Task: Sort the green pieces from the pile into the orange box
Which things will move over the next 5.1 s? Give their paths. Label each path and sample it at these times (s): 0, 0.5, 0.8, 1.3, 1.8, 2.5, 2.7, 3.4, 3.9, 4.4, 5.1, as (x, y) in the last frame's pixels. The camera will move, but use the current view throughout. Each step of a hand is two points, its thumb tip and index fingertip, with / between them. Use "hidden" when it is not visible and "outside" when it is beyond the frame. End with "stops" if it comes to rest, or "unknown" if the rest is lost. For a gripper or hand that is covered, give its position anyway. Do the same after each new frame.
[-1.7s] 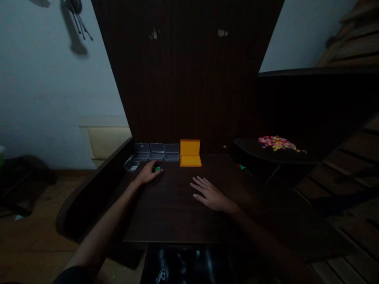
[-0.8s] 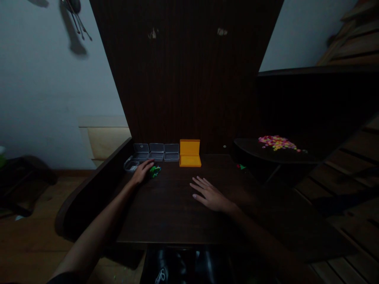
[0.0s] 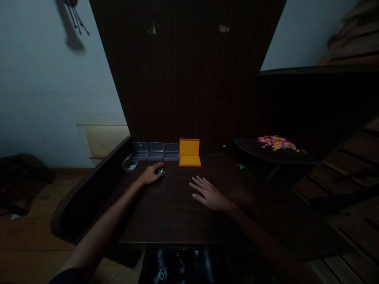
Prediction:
pile of small green, blue and white pieces: (160, 171) (165, 177) (174, 183) (171, 186) (175, 185) (188, 192) (187, 197) (189, 198) (190, 192) (184, 194) (181, 196)
left hand: (165, 173)/(165, 166) (170, 177)/(171, 171) (177, 184)/(179, 177) (167, 174)/(166, 167) (181, 190)/(180, 173) (193, 196)/(195, 184) (195, 204)/(197, 185) (197, 209)/(201, 187) (196, 200)/(199, 180) (171, 166)/(183, 168) (169, 162)/(186, 170)
right hand: (193, 196)/(189, 184) (192, 196)/(188, 184) (192, 196)/(189, 185) (193, 196)/(188, 184) (193, 196)/(188, 185) (203, 184)/(199, 185) (203, 182)/(199, 183) (201, 175)/(196, 179) (201, 172)/(194, 176) (193, 178)/(186, 174) (179, 216)/(169, 203)

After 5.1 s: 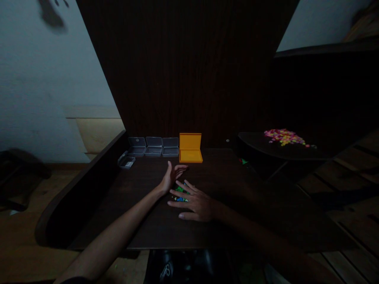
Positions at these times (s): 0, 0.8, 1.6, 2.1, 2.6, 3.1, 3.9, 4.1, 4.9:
orange hinged box: (191, 148) (191, 148) (191, 148) (191, 153) (191, 158) (191, 161) stops
left hand: (169, 160)/(187, 168) (180, 168)/(180, 159) (185, 172)/(185, 164) (184, 175)/(186, 169) (183, 174)/(185, 173) (178, 169)/(183, 171) (181, 179)/(184, 179) (180, 186)/(185, 187) (185, 192)/(189, 192)
right hand: (180, 218)/(169, 204) (206, 164)/(206, 157) (200, 147)/(199, 148) (201, 151)/(200, 152) (202, 155)/(200, 157) (201, 156)/(200, 158) (195, 187)/(194, 188) (192, 197)/(189, 194) (194, 196)/(191, 195)

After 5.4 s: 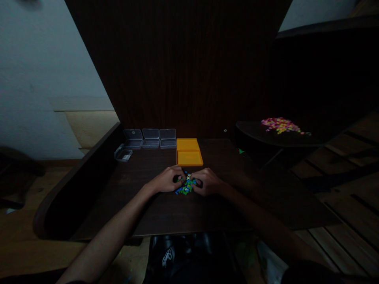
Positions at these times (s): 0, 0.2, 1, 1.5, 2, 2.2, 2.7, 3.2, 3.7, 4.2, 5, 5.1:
small green piece: hidden hidden hidden hidden hidden (184, 166) (185, 164) (196, 156) (194, 160) hidden hidden hidden
left hand: (181, 181)/(185, 183) (180, 181)/(184, 182) (181, 182)/(183, 183) (182, 182)/(184, 184) (186, 174)/(184, 176) (185, 167)/(182, 168) (187, 165)/(184, 167) (182, 174)/(185, 173) (183, 177)/(186, 176) (184, 177)/(186, 176) (187, 170)/(186, 169) (188, 170)/(186, 169)
right hand: (194, 186)/(194, 185) (194, 184)/(194, 185) (198, 156)/(199, 158) (196, 158)/(197, 157) (199, 160)/(198, 160) (189, 170)/(188, 167) (188, 168)/(186, 166) (198, 157)/(197, 157) (197, 159)/(194, 158) (194, 165)/(192, 165) (188, 171)/(187, 171) (189, 170)/(187, 170)

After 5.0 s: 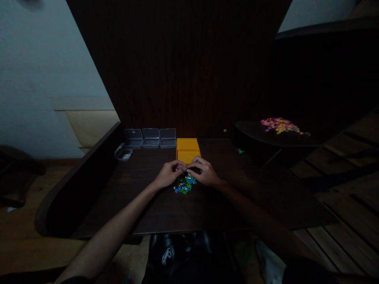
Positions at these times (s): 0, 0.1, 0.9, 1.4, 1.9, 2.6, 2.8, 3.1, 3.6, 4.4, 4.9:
left hand: (187, 169)/(186, 169) (188, 169)/(186, 168) (180, 162)/(182, 159) (180, 160)/(184, 158) (180, 161)/(184, 158) (184, 165)/(185, 163) (184, 165)/(185, 161) (185, 165)/(186, 159) (186, 167)/(186, 161) (186, 167)/(187, 162) (186, 167)/(185, 156)
right hand: (188, 171)/(187, 170) (188, 170)/(187, 170) (193, 166)/(190, 167) (192, 171)/(189, 171) (196, 160)/(195, 159) (193, 155)/(190, 154) (196, 153)/(193, 152) (196, 155)/(192, 152) (193, 157)/(191, 155) stops

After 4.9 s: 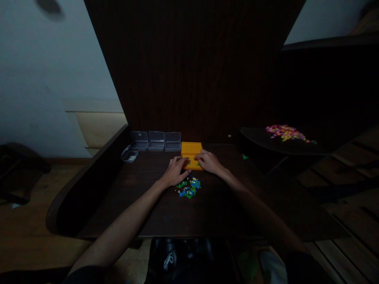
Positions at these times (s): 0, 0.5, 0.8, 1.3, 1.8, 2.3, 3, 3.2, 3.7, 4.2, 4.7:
right hand: (200, 159)/(195, 159) (201, 180)/(198, 180) (199, 183)/(198, 182) (202, 183)/(201, 183) (201, 183)/(199, 183) (201, 184)/(199, 184) (204, 183)/(201, 183) stops

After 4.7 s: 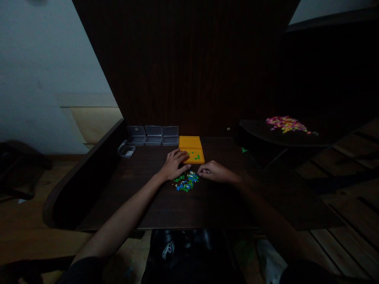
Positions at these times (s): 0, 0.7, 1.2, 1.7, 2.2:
left hand: (189, 166)/(189, 157) (189, 154)/(189, 154) (186, 154)/(189, 153) (183, 152)/(187, 152) (178, 168)/(181, 167)

